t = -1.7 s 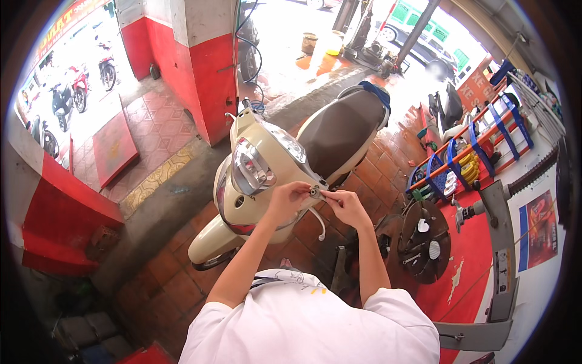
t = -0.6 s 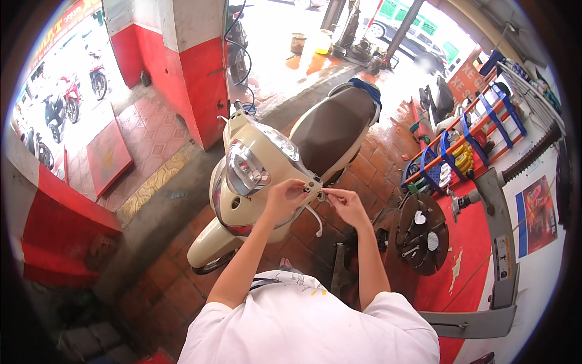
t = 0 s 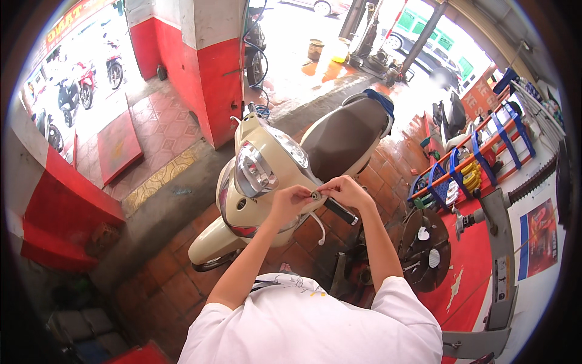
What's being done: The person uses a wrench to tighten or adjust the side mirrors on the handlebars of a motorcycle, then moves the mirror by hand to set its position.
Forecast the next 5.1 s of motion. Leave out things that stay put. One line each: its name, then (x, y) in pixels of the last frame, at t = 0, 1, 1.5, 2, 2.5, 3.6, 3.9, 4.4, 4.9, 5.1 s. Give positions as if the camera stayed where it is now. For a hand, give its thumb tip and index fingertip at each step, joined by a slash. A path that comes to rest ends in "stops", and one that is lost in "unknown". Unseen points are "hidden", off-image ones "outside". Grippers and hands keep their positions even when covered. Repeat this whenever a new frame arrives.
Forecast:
silver combination wrench: (323, 192) (326, 195) (323, 196) (323, 199) (310, 220) (319, 201) (309, 216) (325, 191) stops
right hand: (325, 193)/(320, 189) (325, 196)/(321, 187) (320, 198)/(316, 189) (322, 201)/(318, 188) (308, 213)/(317, 194) (320, 201)/(317, 193) (306, 216)/(308, 200) (323, 192)/(326, 193) (320, 193)/(316, 188) (318, 195)/(315, 190)

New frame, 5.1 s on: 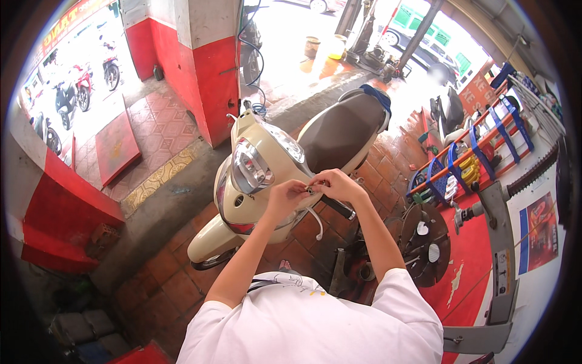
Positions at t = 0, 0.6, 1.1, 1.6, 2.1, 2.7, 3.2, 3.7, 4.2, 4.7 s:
silver combination wrench: (318, 186) (325, 195) (326, 197) (328, 199) (328, 202) (327, 200) (335, 203) (336, 204) (334, 203) (322, 197)
left hand: (307, 195)/(305, 187) (308, 197)/(306, 187) (308, 196)/(306, 186) (307, 194)/(305, 186) (307, 194)/(306, 187) (307, 193)/(306, 185) (309, 222)/(311, 217) (346, 215)/(343, 211) (343, 210)/(341, 208) (324, 208)/(328, 193)
right hand: (316, 190)/(312, 185) (314, 201)/(322, 189) (314, 214)/(331, 197) (318, 220)/(332, 198) (323, 214)/(330, 207) (318, 216)/(329, 203) (336, 211)/(346, 217) (342, 209)/(346, 210) (341, 207)/(345, 210) (324, 212)/(311, 221)

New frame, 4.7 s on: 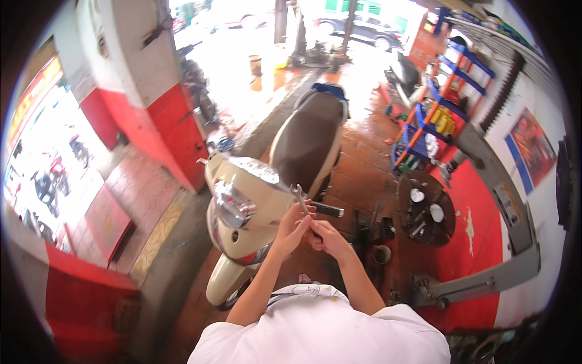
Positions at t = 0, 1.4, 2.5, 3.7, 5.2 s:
silver combination wrench: (305, 207) (415, 254) (401, 242) (236, 147) (213, 141)
left hand: (310, 217)/(308, 203) (359, 265)/(358, 262) (391, 246)/(386, 241) (203, 183)/(201, 180) (211, 164)/(211, 157)
right hand: (312, 221)/(302, 233) (407, 255)/(405, 264) (397, 246)/(397, 246) (241, 150)/(245, 156) (218, 137)/(223, 144)

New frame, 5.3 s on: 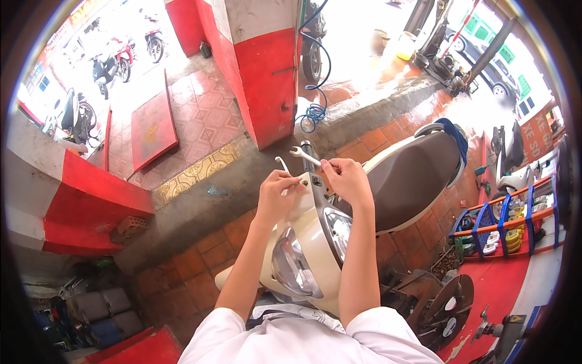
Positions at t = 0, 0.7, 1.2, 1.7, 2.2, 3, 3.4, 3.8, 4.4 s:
silver combination wrench: (314, 161) (315, 162) (319, 161) (320, 161) (326, 177) (323, 182) (323, 182) (320, 185) hidden
right hand: (326, 162)/(327, 171) (324, 162)/(326, 168) (328, 163)/(330, 170) (327, 164)/(329, 170) (333, 177)/(337, 181) (329, 184)/(334, 185) (329, 182)/(335, 180) (326, 184)/(328, 183) (287, 205)/(293, 193)

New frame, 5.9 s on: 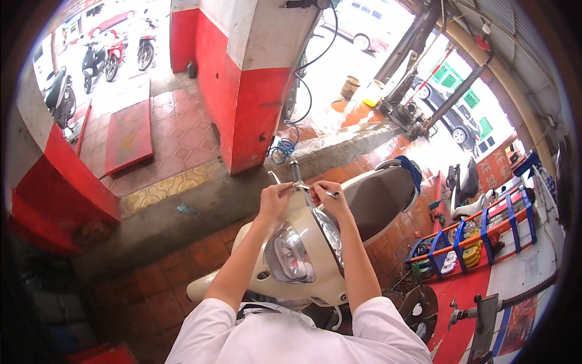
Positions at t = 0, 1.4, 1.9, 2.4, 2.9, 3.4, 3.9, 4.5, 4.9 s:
silver combination wrench: (316, 190) (319, 197) (332, 179) (336, 187) (335, 185) (331, 186) (327, 186) (323, 186) (322, 184)
right hand: (316, 186)/(311, 190) (322, 192)/(317, 196) (332, 170)/(327, 184) (342, 171)/(339, 190) (339, 168)/(333, 188) (335, 169)/(330, 188) (328, 169)/(325, 187) (324, 169)/(322, 187) (320, 170)/(318, 187)

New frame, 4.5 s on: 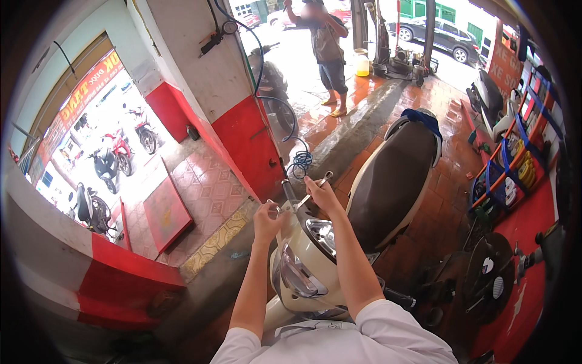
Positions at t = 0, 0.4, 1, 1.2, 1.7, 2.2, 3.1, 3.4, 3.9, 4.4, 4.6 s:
silver combination wrench: (312, 193) (311, 192) (312, 193) (310, 193) (309, 192) (302, 196) (287, 233) (285, 236) (283, 231) hidden hidden
left hand: (280, 213)/(279, 206) (283, 211)/(281, 208) (282, 212)/(280, 206) (284, 211)/(281, 206) (283, 211)/(279, 210) (274, 209)/(275, 209) (283, 214)/(292, 220) (285, 215)/(292, 219) (280, 218)/(284, 223) (286, 229)/(281, 225) (283, 229)/(279, 224)
right hand: (305, 177)/(311, 195) (302, 180)/(308, 197) (304, 179)/(310, 197) (303, 179)/(309, 196) (303, 179)/(308, 197) (292, 190)/(297, 201) (282, 243)/(280, 225) (282, 252)/(281, 227) (291, 248)/(287, 231) (294, 200)/(302, 190) (287, 191)/(301, 189)

